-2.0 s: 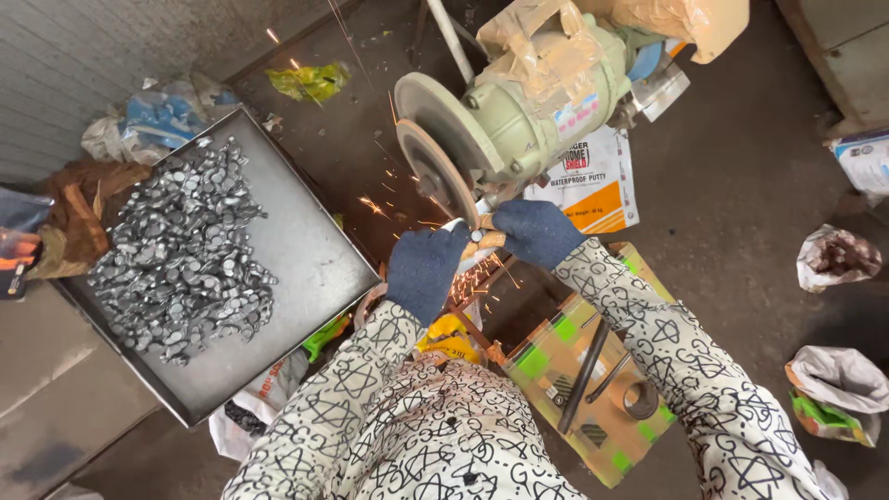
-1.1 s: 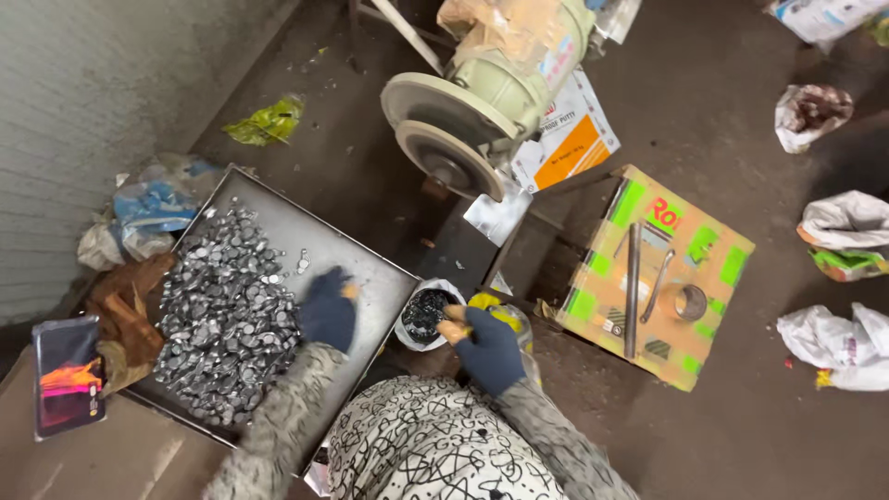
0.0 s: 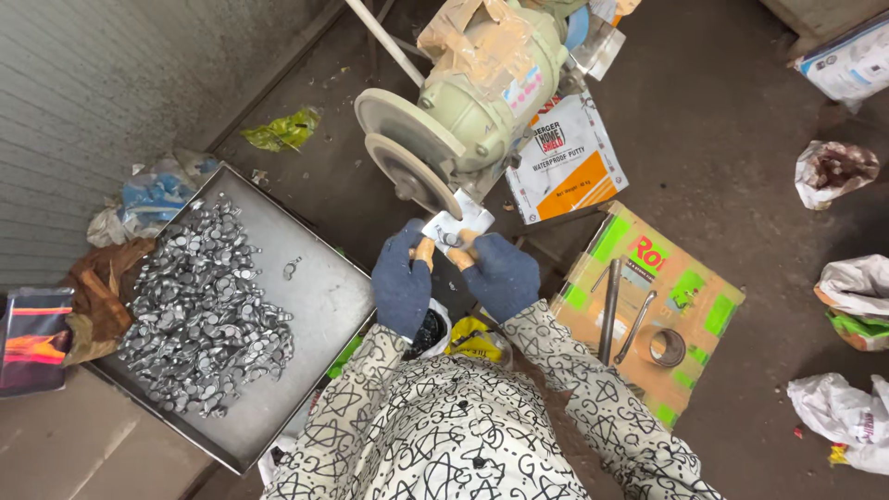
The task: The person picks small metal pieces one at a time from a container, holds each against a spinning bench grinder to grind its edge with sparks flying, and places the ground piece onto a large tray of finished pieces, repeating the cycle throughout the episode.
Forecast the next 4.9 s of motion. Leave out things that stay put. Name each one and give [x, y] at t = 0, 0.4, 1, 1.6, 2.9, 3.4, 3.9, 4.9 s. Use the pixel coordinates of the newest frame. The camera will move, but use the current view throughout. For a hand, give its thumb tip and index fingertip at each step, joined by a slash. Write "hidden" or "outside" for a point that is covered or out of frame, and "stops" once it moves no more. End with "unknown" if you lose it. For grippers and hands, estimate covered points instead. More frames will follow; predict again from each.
small shiny metal piece: [451, 239] [464, 224] [464, 225] [478, 304] [465, 224] hidden hidden hidden
small shiny metal piece: [290, 268] [290, 268] [290, 268] [290, 268] [290, 268] [290, 268] [346, 255] [466, 226]
left hand: [427, 246]/[417, 224] [449, 236]/[442, 222] [443, 240]/[442, 227] [442, 321]/[448, 293] [453, 234]/[438, 229] [461, 268]/[455, 249] [338, 282]/[339, 260] [446, 235]/[441, 223]
right hand: [453, 256]/[462, 234] [466, 237]/[474, 220] [470, 233]/[469, 217] [474, 317]/[474, 289] [467, 236]/[476, 220] [489, 234]/[487, 227] [406, 327]/[409, 318] [471, 235]/[472, 216]

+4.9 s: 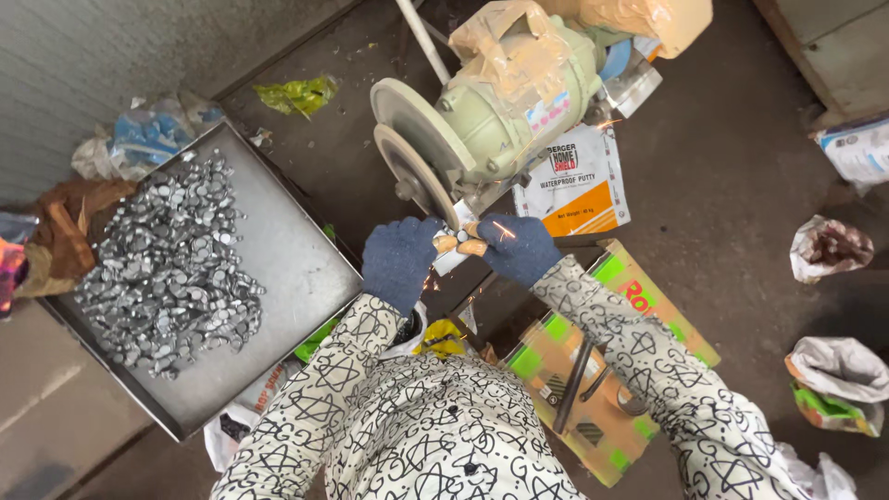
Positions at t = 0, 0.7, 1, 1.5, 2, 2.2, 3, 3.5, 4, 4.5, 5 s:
small shiny metal piece: hidden hidden hidden hidden [462, 238] [462, 238] [457, 335] [387, 363] hidden hidden hidden
small shiny metal piece: hidden hidden hidden hidden [262, 270] [262, 270] [262, 270] [351, 279] [452, 289] [464, 237] [455, 236]
left hand: [438, 244]/[436, 230] [448, 279]/[446, 268] [289, 232]/[280, 211] [328, 258]/[327, 254] [439, 240]/[434, 227] [434, 240]/[433, 229] [415, 310]/[411, 283] [298, 296]/[303, 273] [435, 292]/[443, 257] [445, 248]/[439, 233] [441, 250]/[432, 231]
right hand: [463, 250]/[469, 230] [483, 255]/[482, 245] [435, 318]/[426, 324] [361, 316]/[376, 289] [458, 251]/[473, 234] [456, 253]/[471, 237] [481, 293]/[457, 288] [448, 343]/[407, 307] [438, 311]/[440, 281] [466, 255]/[471, 233] [463, 252]/[470, 227]

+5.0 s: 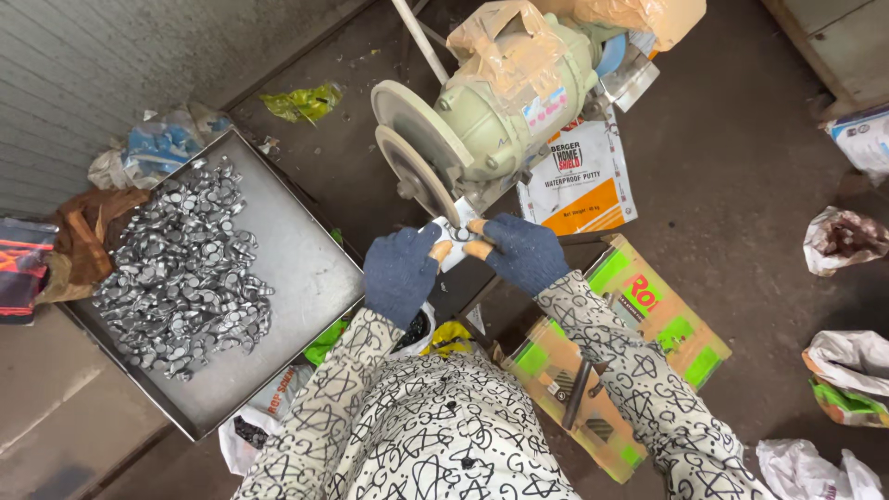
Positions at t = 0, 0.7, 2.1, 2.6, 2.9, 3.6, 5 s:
small shiny metal piece: hidden hidden [420, 283] [464, 234] [465, 228] hidden hidden
small shiny metal piece: hidden hidden [289, 206] [289, 206] [289, 206] [289, 206] [464, 229]
left hand: [446, 248]/[437, 230] [447, 248]/[450, 226] [414, 301]/[425, 291] [438, 247]/[437, 225] [450, 238]/[441, 231] [444, 277]/[437, 258] [448, 237]/[436, 230]
right hand: [469, 250]/[475, 225] [481, 236]/[469, 217] [424, 309]/[411, 317] [463, 252]/[476, 233] [462, 244]/[474, 229] [495, 259]/[490, 258] [462, 243]/[474, 229]

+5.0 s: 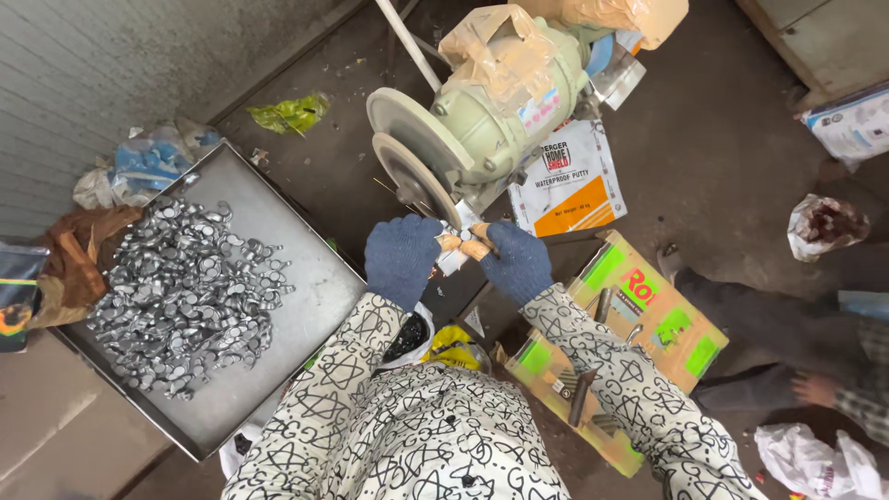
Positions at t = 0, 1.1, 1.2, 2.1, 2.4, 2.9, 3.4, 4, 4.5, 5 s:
small shiny metal piece: [464, 235] [448, 351] [446, 365] hidden hidden hidden hidden hidden hidden hidden
small shiny metal piece: hidden hidden hidden [451, 259] [463, 240] [458, 237] hidden hidden hidden hidden
left hand: [448, 242]/[436, 237] [345, 273]/[336, 247] [297, 262]/[291, 238] [438, 267]/[433, 244] [451, 250]/[441, 230] [444, 251]/[439, 236] [443, 321]/[430, 290] [404, 303]/[411, 273] [439, 256]/[439, 237] [445, 250]/[442, 236]
right hand: [462, 248]/[473, 234] [490, 308]/[449, 306] [507, 325]/[449, 316] [457, 276]/[467, 252] [463, 255]/[475, 239] [465, 251]/[465, 232] [471, 288]/[454, 302] [421, 320]/[423, 299] [462, 258]/[470, 240] [469, 243]/[465, 229]

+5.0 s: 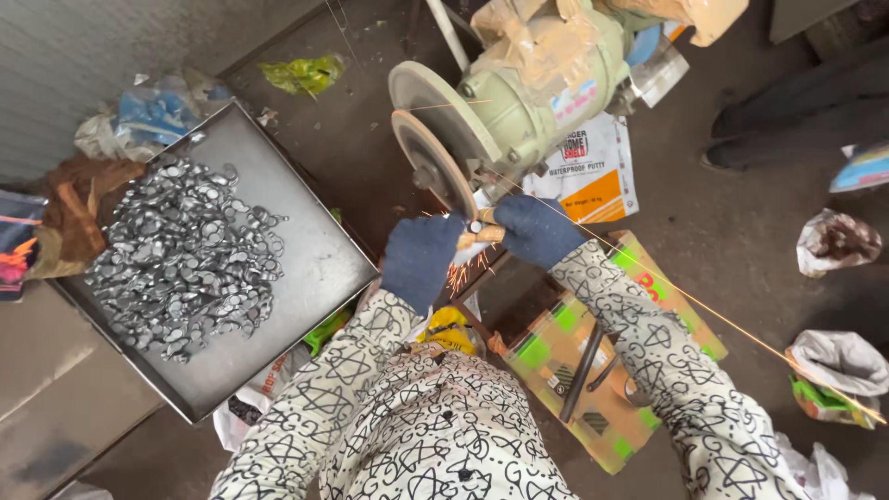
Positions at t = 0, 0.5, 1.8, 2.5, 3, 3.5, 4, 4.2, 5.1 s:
left hand: [460, 239]/[458, 224] [411, 268]/[406, 249] [457, 231]/[451, 219] [448, 266]/[442, 248] [318, 246]/[319, 222] [457, 239]/[455, 219] [449, 240]/[456, 219] [459, 238]/[463, 220] [391, 298]/[408, 287]
right hand: [485, 234]/[483, 219] [482, 294]/[461, 295] [474, 241]/[487, 227] [502, 253]/[501, 241] [399, 323]/[408, 302] [472, 246]/[487, 226] [481, 240]/[486, 222] [489, 227]/[489, 212] [415, 305]/[418, 286]

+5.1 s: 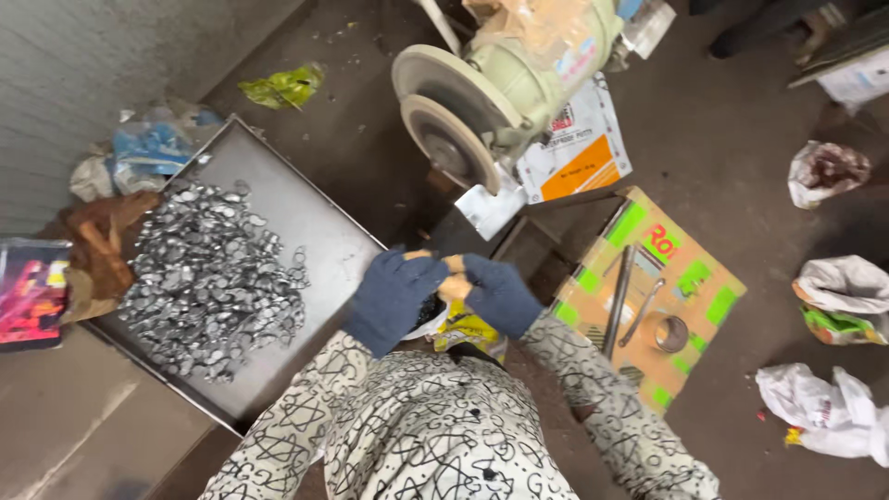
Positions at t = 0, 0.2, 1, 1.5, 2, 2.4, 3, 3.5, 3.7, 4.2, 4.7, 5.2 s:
small shiny metal piece: hidden [491, 219] [493, 200] hidden hidden hidden hidden hidden hidden hidden hidden hidden
left hand: [423, 282]/[438, 268] [462, 240]/[471, 207] [471, 215]/[473, 196] [405, 258]/[383, 235] [457, 269]/[455, 232] [477, 220]/[476, 196] [475, 216]/[475, 201] [438, 274]/[434, 251] [313, 270]/[317, 251] [389, 259]/[390, 247] [483, 213]/[478, 193] [472, 215]/[468, 200]
right hand: [448, 284]/[446, 267] [489, 239]/[497, 217] [502, 208]/[506, 193] [487, 275]/[472, 282] [463, 282]/[466, 260] [498, 222]/[504, 197] [500, 209]/[498, 192] [504, 265]/[487, 283] [446, 300]/[449, 300] [420, 293]/[426, 261] [498, 218]/[505, 196] [499, 214]/[500, 196]

